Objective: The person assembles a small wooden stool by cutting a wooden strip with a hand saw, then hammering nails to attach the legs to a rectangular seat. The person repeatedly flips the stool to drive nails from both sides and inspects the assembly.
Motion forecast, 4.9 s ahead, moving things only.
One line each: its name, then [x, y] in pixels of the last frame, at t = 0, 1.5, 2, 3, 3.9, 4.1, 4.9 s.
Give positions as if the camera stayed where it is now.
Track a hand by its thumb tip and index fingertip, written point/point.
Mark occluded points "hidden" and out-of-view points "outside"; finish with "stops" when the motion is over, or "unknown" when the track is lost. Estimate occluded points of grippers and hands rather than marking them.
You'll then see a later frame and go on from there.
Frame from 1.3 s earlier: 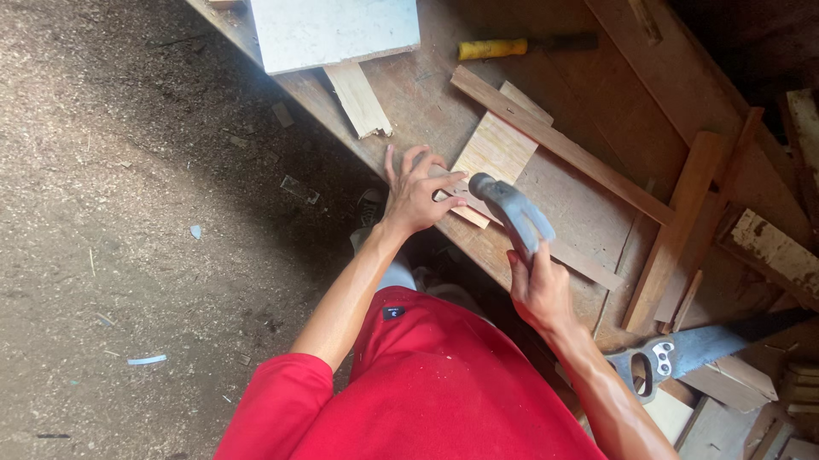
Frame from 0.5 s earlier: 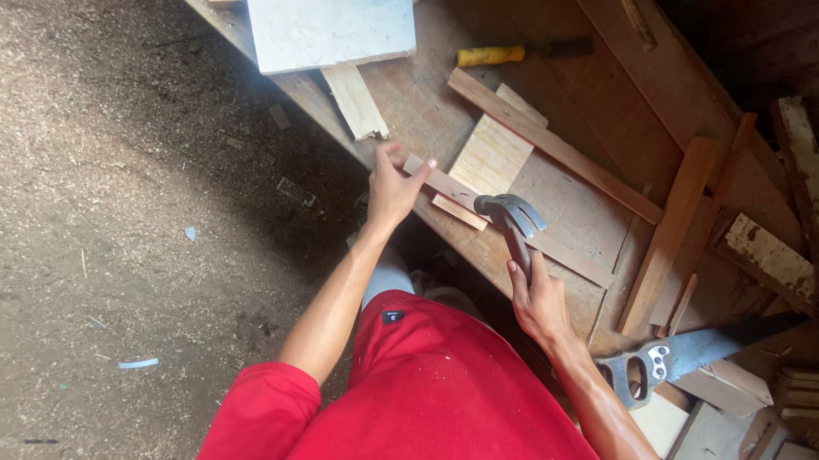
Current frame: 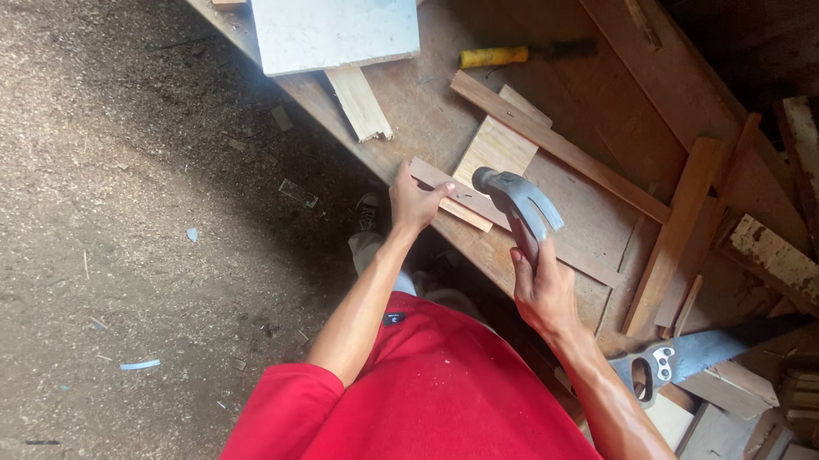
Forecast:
claw hammer: [525, 227] [512, 238] [523, 236] [500, 215] [522, 225] [512, 227] [514, 216]
wooden stool assembly (board with two strips): [505, 164] [509, 163] [503, 160] [496, 151] [501, 156] [497, 165] [506, 147]
left hand: [452, 182]/[426, 165] [454, 182]/[426, 169] [466, 197]/[463, 192] [454, 189]/[456, 187] [477, 204]/[457, 177] [479, 205]/[458, 174] [477, 203]/[459, 169]
right hand: [515, 251]/[527, 232] [515, 251]/[498, 262] [517, 256]/[516, 267] [499, 246]/[512, 243] [512, 242]/[526, 212] [506, 250]/[517, 229] [507, 246]/[512, 222]

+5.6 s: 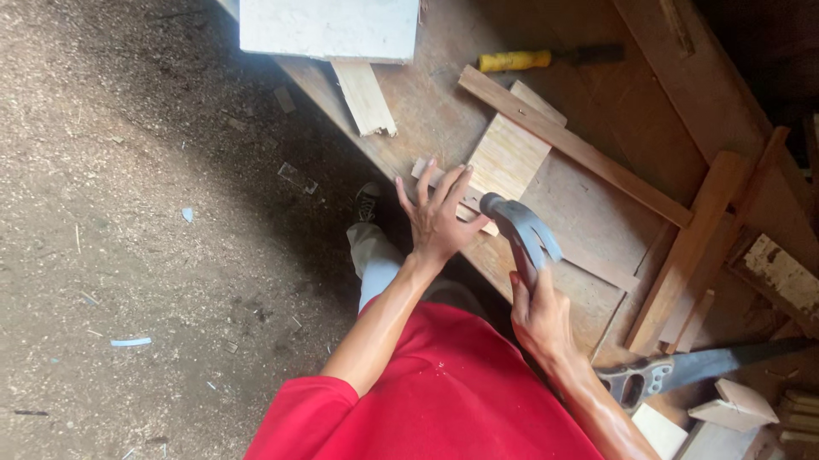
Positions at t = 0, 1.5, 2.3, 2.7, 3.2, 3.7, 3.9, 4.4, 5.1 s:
claw hammer: [526, 245] [511, 275] [499, 241] [523, 273] [492, 234] [511, 257] [500, 231] [474, 235] [486, 233]
left hand: [487, 219]/[469, 174] [467, 184]/[452, 175] [463, 179]/[449, 176] [461, 178]/[445, 177] [459, 176]/[442, 174] [463, 176]/[443, 170] [467, 175]/[447, 171] [461, 177]/[443, 169] [463, 173]/[441, 166]
right hand: [518, 278]/[531, 259] [485, 274]/[490, 280] [471, 261]/[479, 267] [492, 267]/[528, 264] [461, 258]/[471, 262] [483, 255]/[502, 251] [472, 248]/[480, 255] [453, 253]/[465, 257] [468, 251]/[483, 252]

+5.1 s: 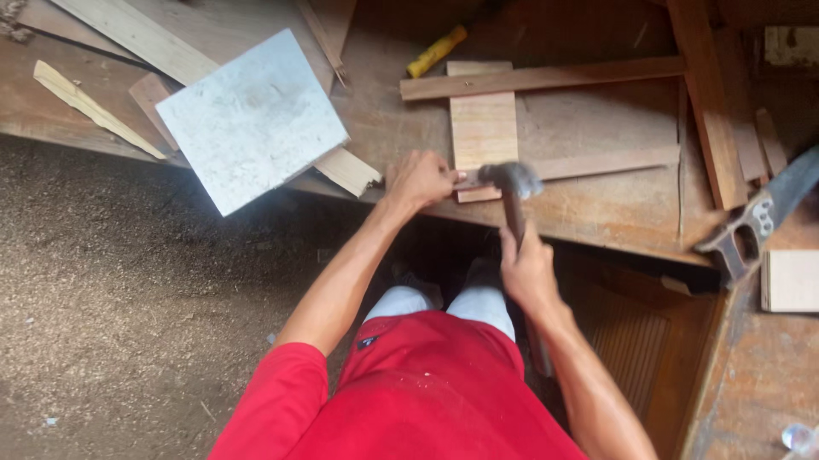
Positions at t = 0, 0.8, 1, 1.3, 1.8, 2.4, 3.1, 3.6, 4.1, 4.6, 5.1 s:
claw hammer: [513, 211] [530, 215] [569, 229] [586, 256] [601, 208] [718, 125] [714, 98] stops
wooden stool assembly (board with two strips): [496, 130] [491, 129] [488, 134] [482, 147] [480, 157] [495, 146] [502, 141] [503, 144] [502, 144] [508, 147] [502, 146]
left hand: [461, 177]/[440, 185] [459, 173]/[441, 178] [459, 190]/[435, 182] [457, 222]/[425, 197] [471, 212]/[431, 200] [478, 182]/[441, 201] [474, 171]/[456, 198] [477, 175]/[458, 201] stops
right hand: [511, 235]/[525, 227] [520, 225]/[522, 234] [553, 235]/[552, 250] [569, 255]/[566, 270] [586, 226]/[598, 230] [678, 147]/[693, 108] [497, 208]/[528, 188] [501, 210]/[529, 192] [504, 194]/[528, 173] [497, 164]/[530, 178] [502, 171]/[530, 182]

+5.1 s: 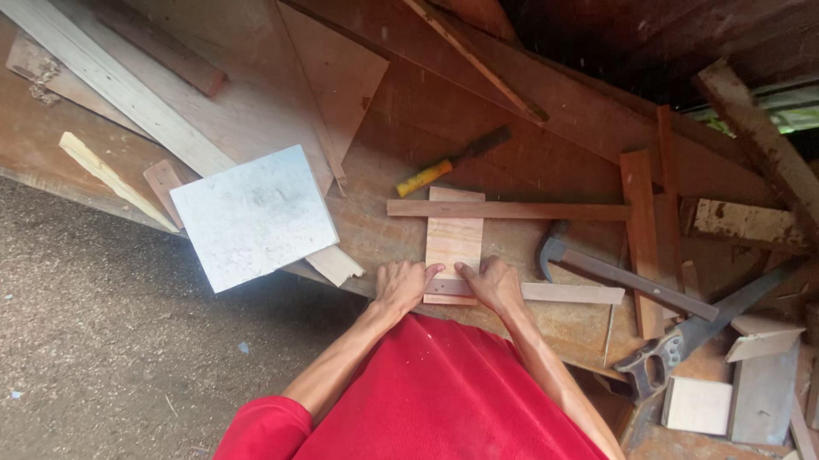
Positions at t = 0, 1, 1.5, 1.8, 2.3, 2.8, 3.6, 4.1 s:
claw hammer: [612, 273] [612, 273] [612, 273] [612, 273] [612, 273] [612, 267] [574, 271] [521, 286]
wooden stool assembly (board with two strips): [466, 245] [470, 256] [480, 262] [521, 225] [512, 291] [445, 237] [462, 264] [477, 260]
left hand: [444, 268]/[424, 279] [462, 205]/[443, 189] [477, 207]/[465, 193] [375, 184]/[390, 176] [420, 238]/[441, 210] [387, 226]/[398, 185] [426, 240]/[447, 208] [435, 218]/[446, 198]
right hand: [461, 267]/[484, 279] [465, 185]/[483, 206] [488, 178]/[495, 208] [601, 168]/[575, 206] [616, 329]/[592, 310] [558, 273]/[576, 242] [558, 270]/[557, 276] [510, 284]/[506, 289]

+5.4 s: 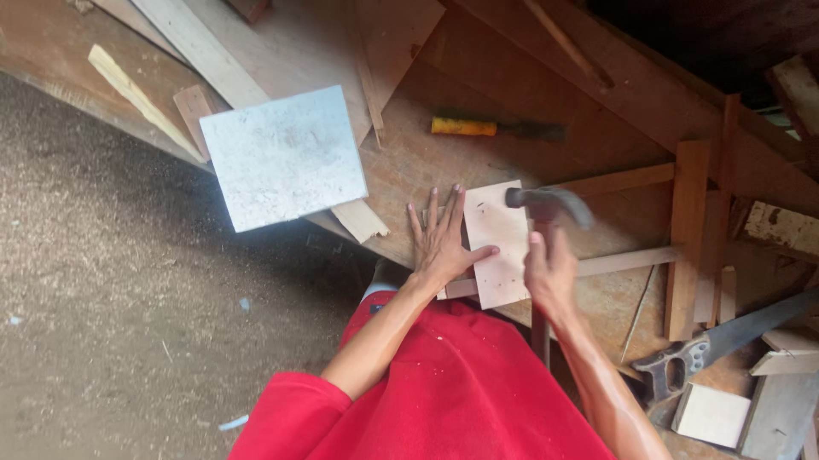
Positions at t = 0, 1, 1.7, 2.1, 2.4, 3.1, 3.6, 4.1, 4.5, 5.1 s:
claw hammer: [546, 240] [515, 263] [603, 268] [693, 349] [706, 371] outside stops
wooden stool assembly (board with two strips): [508, 243] [504, 244] [508, 245] [509, 249] [447, 234] [458, 245] [495, 236] [526, 216] [524, 212] [544, 204]
left hand: [496, 252]/[456, 186] [498, 253]/[455, 183] [491, 236]/[457, 180] [489, 226]/[477, 196] [428, 200]/[431, 179] [473, 157]/[458, 166] [577, 192]/[551, 173] [399, 107]/[395, 69] [412, 148]/[469, 148] [422, 160]/[464, 218]
right hand: [540, 226]/[539, 230] [506, 252]/[517, 246] [563, 233]/[569, 242] [613, 278]/[603, 292] [613, 294]/[599, 304] [720, 333]/[726, 328] [575, 290]/[620, 251] [574, 260]/[563, 256] [574, 252]/[558, 224] [636, 219]/[586, 221]

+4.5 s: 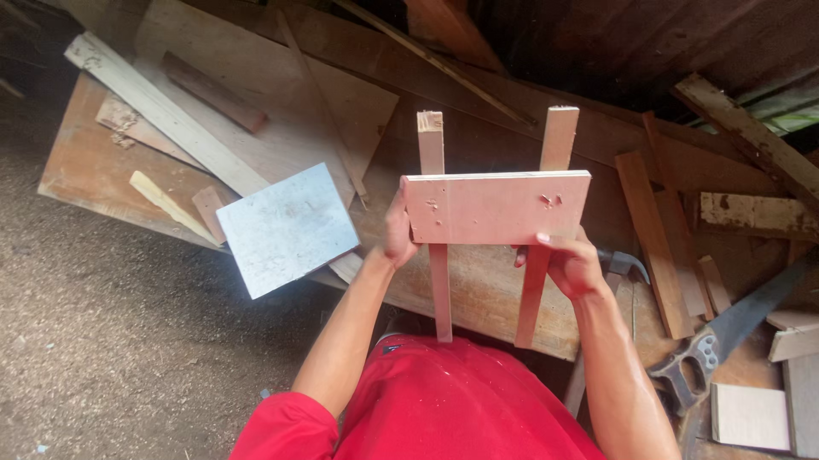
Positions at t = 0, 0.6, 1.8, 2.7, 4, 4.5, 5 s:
claw hammer: [607, 294] [607, 294] [607, 294] [607, 294] [586, 263] [600, 271] [595, 274]
wooden stool assembly (board with two strips): [495, 215] [507, 202] [509, 187] [471, 185] [500, 247] [507, 259] [505, 266]
left hand: [398, 181]/[442, 180] [407, 186]/[451, 231] [422, 191]/[462, 208] [382, 180]/[407, 177] [491, 198]/[483, 200] [493, 225]/[487, 207] [477, 231]/[467, 210]
right hand: [542, 235]/[526, 221] [577, 195]/[544, 210] [587, 184]/[547, 199] [508, 235]/[512, 243] [564, 284]/[583, 283] [586, 293]/[608, 294] [586, 292]/[601, 288]

